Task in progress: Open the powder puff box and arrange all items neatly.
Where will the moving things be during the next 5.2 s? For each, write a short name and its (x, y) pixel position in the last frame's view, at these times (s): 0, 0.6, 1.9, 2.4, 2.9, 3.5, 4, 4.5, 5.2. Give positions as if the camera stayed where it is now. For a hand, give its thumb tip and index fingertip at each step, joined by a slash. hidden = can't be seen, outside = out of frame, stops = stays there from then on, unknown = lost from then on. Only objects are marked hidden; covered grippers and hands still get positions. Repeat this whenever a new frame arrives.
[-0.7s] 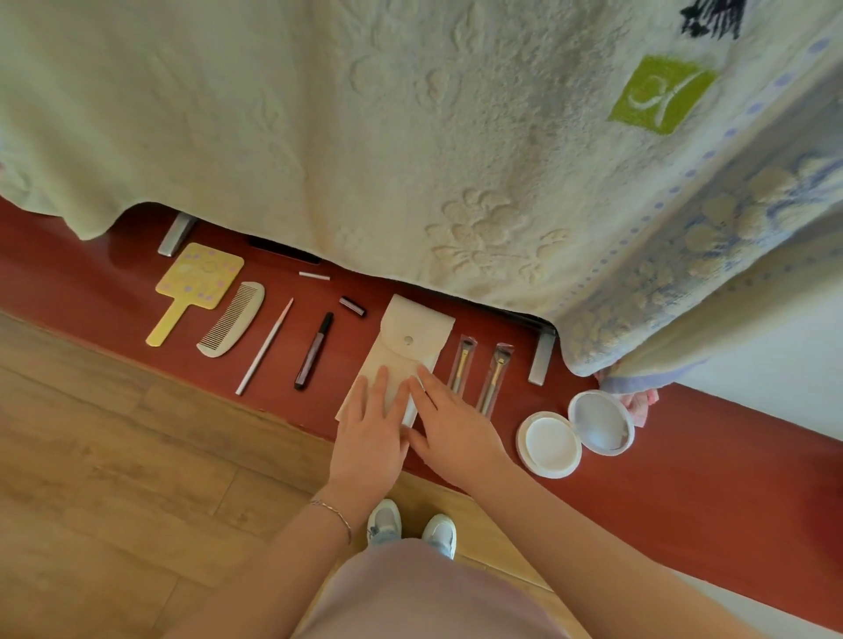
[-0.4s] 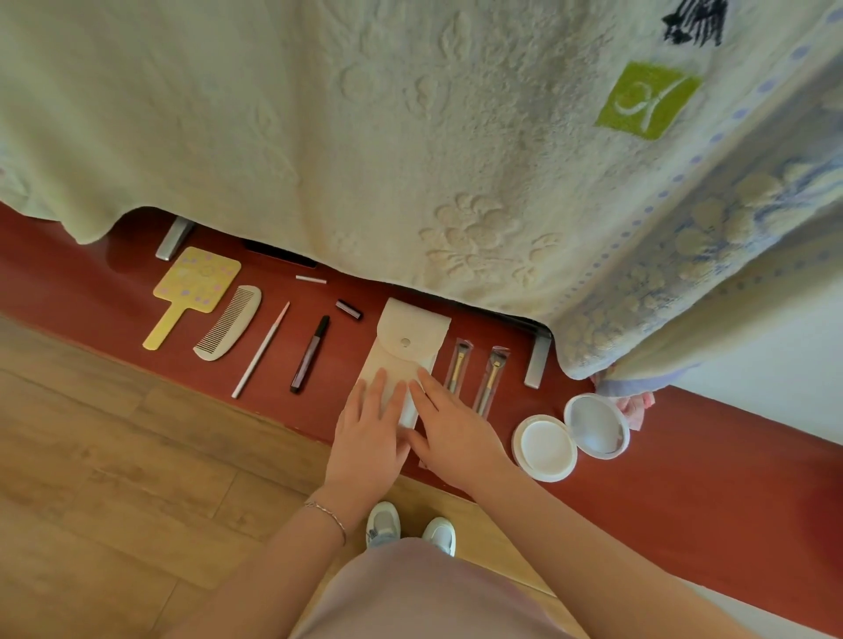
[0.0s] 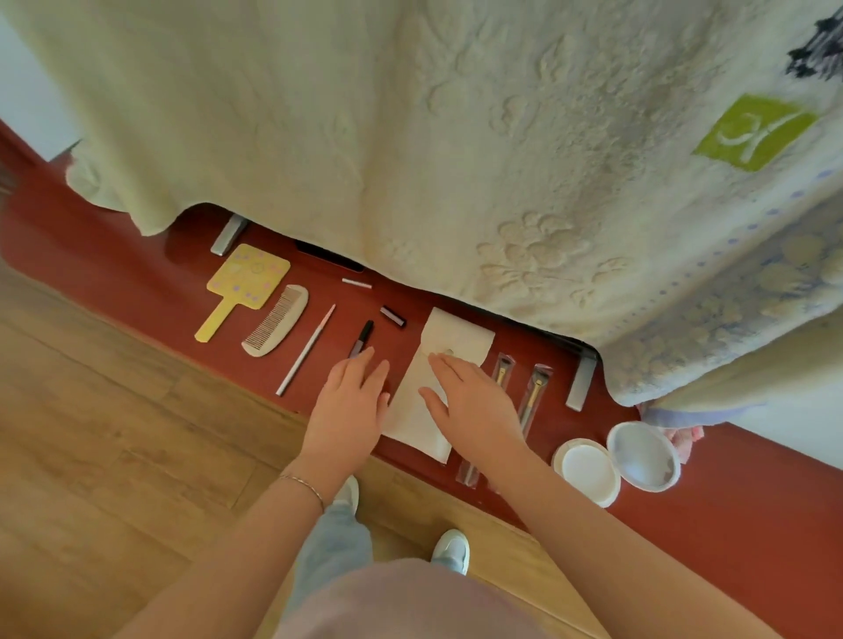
dark makeup pencil: (356, 348) (347, 346) (366, 369) (365, 372) stops
thin white makeup pencil: (306, 350) (306, 350) (306, 350) (306, 350) (306, 350) (314, 351) (324, 352) (323, 356) (313, 353)
small translucent white cap: (357, 283) (357, 283) (357, 283) (357, 283) (357, 283) hidden hidden (363, 303) (358, 295)
left hand: (382, 401)/(381, 367) (361, 367)/(375, 342) (376, 388)/(391, 367) (372, 386)/(389, 362) (353, 371)/(359, 336) (309, 370)/(318, 340) (319, 371)/(331, 340) (318, 372)/(327, 341) (311, 374)/(310, 328)
right hand: (423, 383)/(430, 347) (400, 307)/(405, 298) (397, 306)/(413, 326) (416, 364)/(438, 323) (394, 348)/(404, 318) (367, 311)/(361, 297) (378, 325)/(365, 312) (378, 327)/(368, 311) (370, 296)/(362, 289)

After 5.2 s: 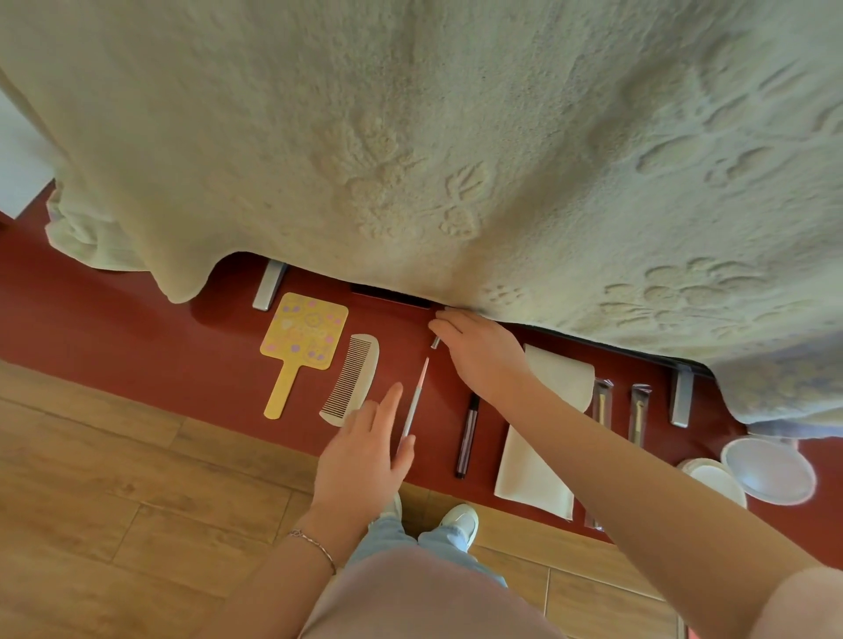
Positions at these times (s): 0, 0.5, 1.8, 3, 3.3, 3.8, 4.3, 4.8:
left hand: (410, 440)/(397, 386) (363, 434)/(369, 383) (322, 384)/(312, 343) (467, 500)/(474, 456) (471, 463)/(480, 421) (467, 484)/(476, 435) (459, 470)/(464, 419) (451, 478)/(460, 432)
right hand: (455, 339)/(439, 330) (414, 385)/(402, 366) (511, 414)/(526, 368) (485, 364)/(473, 330) (482, 358)/(469, 322) (493, 363)/(477, 324) (512, 416)/(515, 365) (522, 439)/(528, 383)

